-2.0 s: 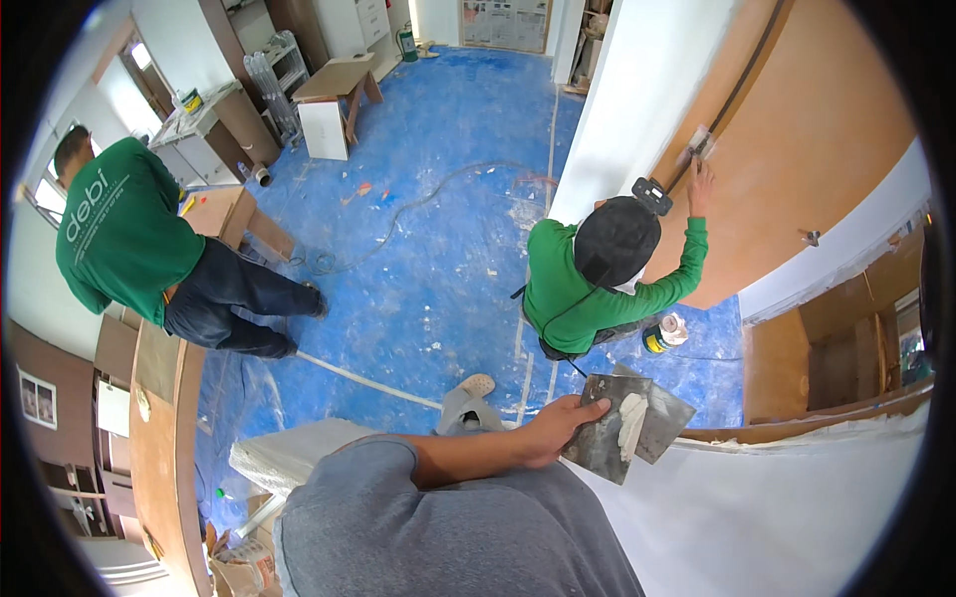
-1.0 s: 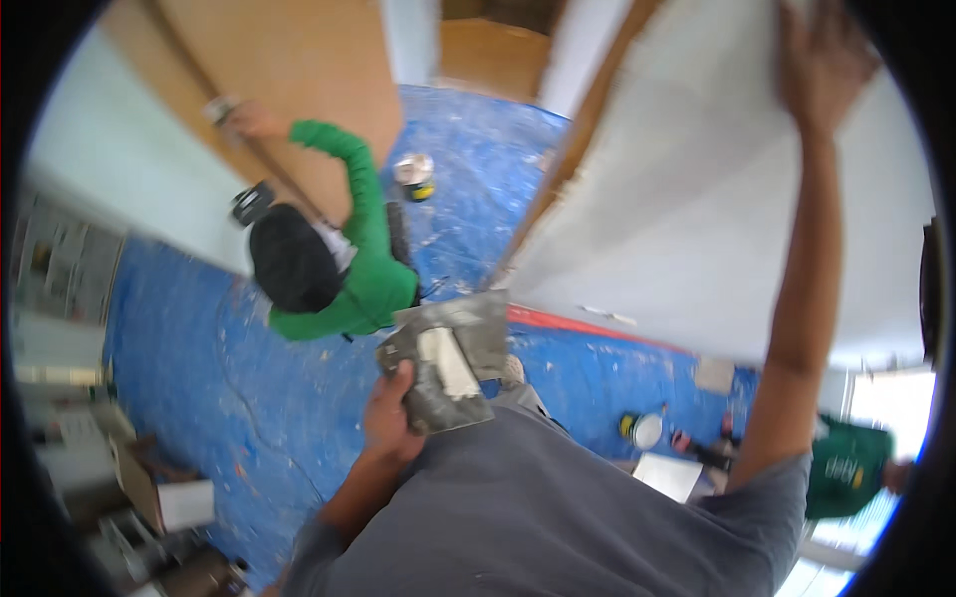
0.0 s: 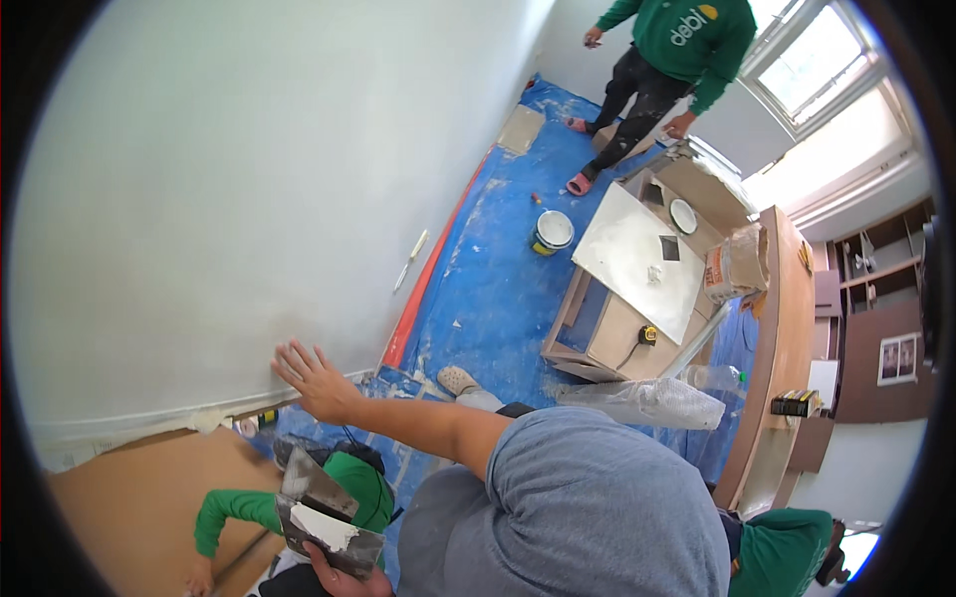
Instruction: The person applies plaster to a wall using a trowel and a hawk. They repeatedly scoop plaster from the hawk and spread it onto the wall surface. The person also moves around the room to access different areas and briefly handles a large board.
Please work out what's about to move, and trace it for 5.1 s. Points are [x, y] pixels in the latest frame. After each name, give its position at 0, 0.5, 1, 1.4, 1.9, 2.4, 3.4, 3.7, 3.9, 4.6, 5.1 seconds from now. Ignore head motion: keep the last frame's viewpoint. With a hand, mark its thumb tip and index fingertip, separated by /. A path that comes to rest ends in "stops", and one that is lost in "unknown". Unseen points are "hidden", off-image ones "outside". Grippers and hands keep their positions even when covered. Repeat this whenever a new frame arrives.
pair of metal scrapers with white plaster: [324, 515] [345, 509] [452, 560] [539, 578] [572, 587] [606, 563] [561, 368] [575, 249] [575, 220] [525, 115] [542, 110]
left hand: [320, 554]/[315, 531] [313, 525]/[331, 515] [416, 569]/[436, 549] [506, 586]/[526, 570] outside/[562, 580] [590, 571]/[599, 554] [528, 358]/[544, 351] [546, 241]/[557, 241] [544, 206]/[554, 211] [499, 97]/[514, 109] [518, 91]/[531, 104]
right hand: [300, 398]/[276, 358] [510, 367]/[512, 367] [573, 495]/[581, 499] [594, 479]/[601, 482] [599, 507]/[596, 511] [599, 498]/[600, 500] [589, 422]/[598, 427] [590, 368]/[596, 362] [597, 255]/[601, 265] [582, 306]/[583, 305] [581, 234]/[580, 231]

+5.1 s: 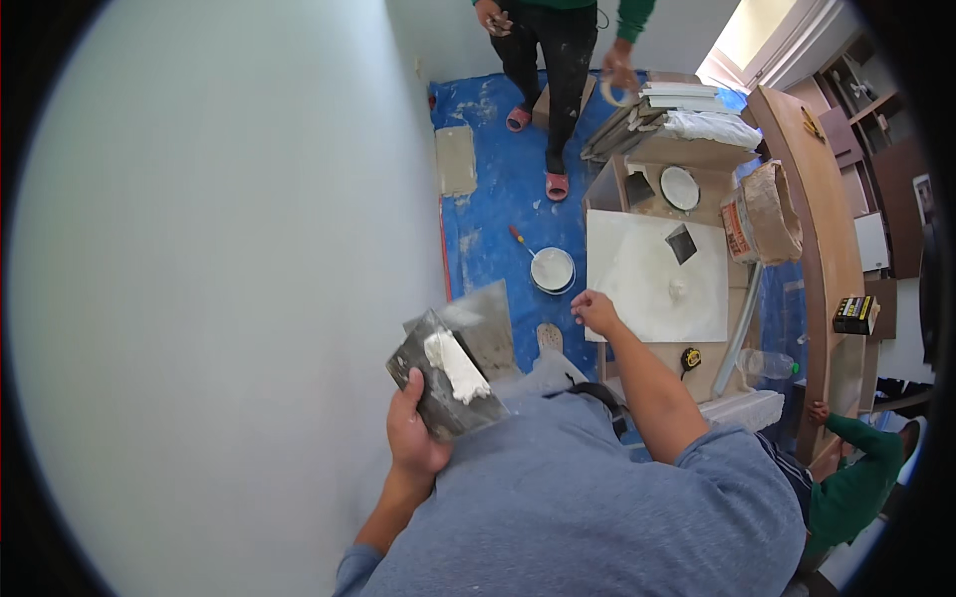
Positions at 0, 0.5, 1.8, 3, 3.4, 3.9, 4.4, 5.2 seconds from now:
pair of metal scrapers with white plaster: [453, 361] [525, 314] [459, 344] outside outside outside hidden hidden
left hand: [411, 371]/[436, 353] [480, 320]/[507, 308] [410, 342]/[444, 324] outside/[582, 594] outside outside unknown
right hand: [579, 311]/[576, 307] [596, 329]/[593, 326] [587, 338]/[584, 333] [489, 556]/[494, 552] outside outside outside outside

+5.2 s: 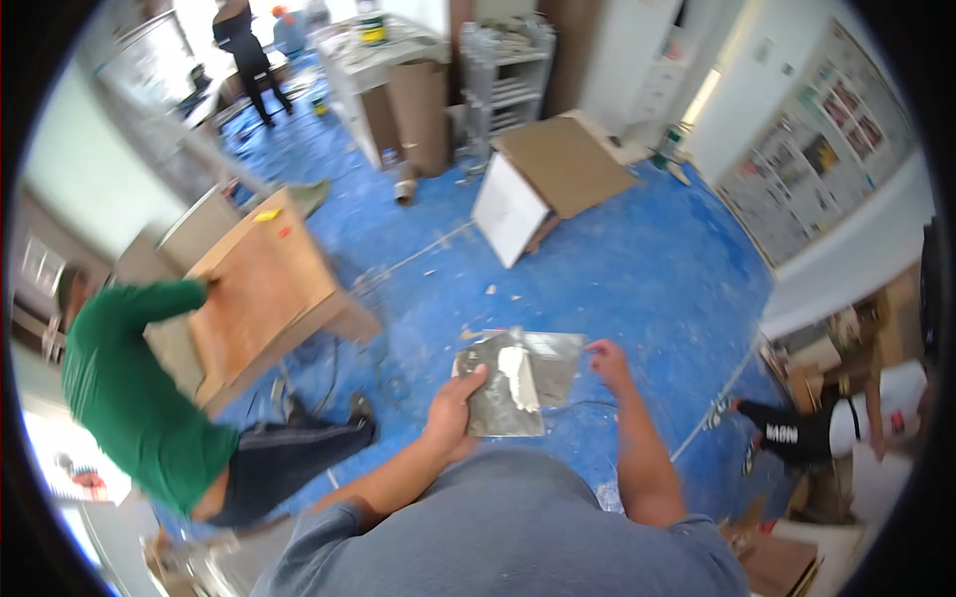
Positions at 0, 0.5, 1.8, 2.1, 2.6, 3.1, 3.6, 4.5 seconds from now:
pair of metal scrapers with white plaster: [515, 379] [537, 234] [580, 236] [576, 265] [598, 300] [646, 322] [718, 283] [829, 327]
left hand: [484, 366]/[501, 370] [517, 203]/[530, 219] [596, 202]/[593, 228] [601, 237]/[594, 263] [617, 278]/[611, 294] [660, 296]/[654, 313] [729, 270]/[722, 285] [833, 311]/[830, 323]
right hand: [592, 361]/[585, 350] [583, 475]/[583, 474] [415, 392]/[422, 398] [426, 389]/[432, 393] [428, 438]/[431, 437] [536, 458]/[542, 457] [444, 395]/[445, 397] [725, 436]/[726, 437]

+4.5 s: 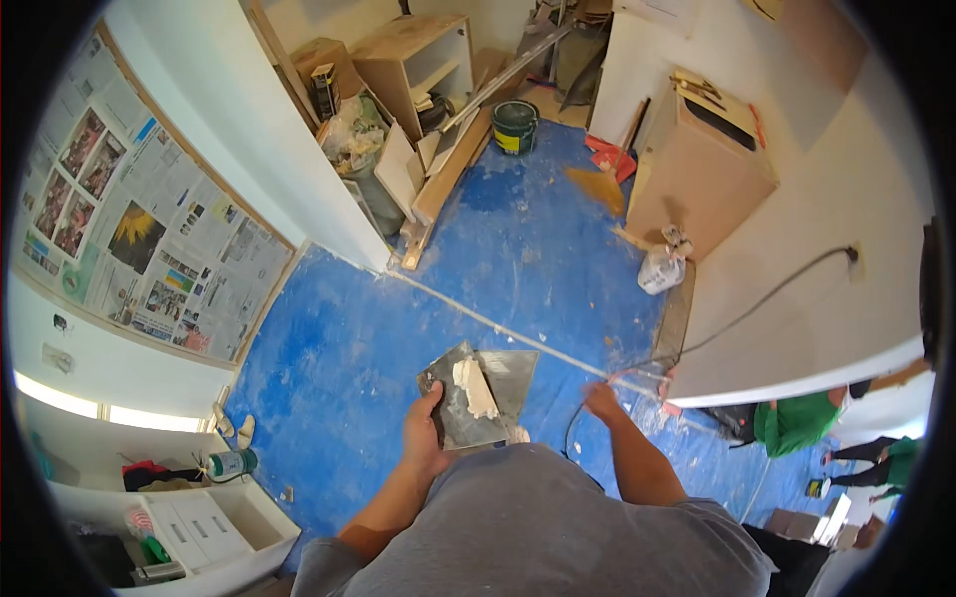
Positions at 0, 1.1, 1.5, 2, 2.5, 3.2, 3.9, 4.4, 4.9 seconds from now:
pair of metal scrapers with white plaster: [478, 393] [454, 113] [457, 114] [455, 120] [440, 104] [468, 110] [658, 341] [758, 490] [800, 523]
dark green lidded bucket: [515, 128] [515, 128] [515, 128] [517, 131] [522, 127] [522, 325] [398, 441] hidden hidden
left hand: [438, 383]/[462, 380] [436, 105]/[441, 112] [444, 104]/[446, 116] [441, 109]/[445, 122] [427, 93]/[434, 101] [461, 89]/[473, 103] [676, 316]/[673, 337] [778, 468]/[764, 483] [815, 502]/[804, 513]
right hand: [592, 403]/[590, 396] [556, 223]/[558, 225] [531, 146]/[543, 156] [523, 142]/[520, 147] [538, 135]/[534, 137] [532, 340]/[525, 345] [400, 433]/[389, 431] [535, 516]/[519, 509] [588, 563]/[570, 557]

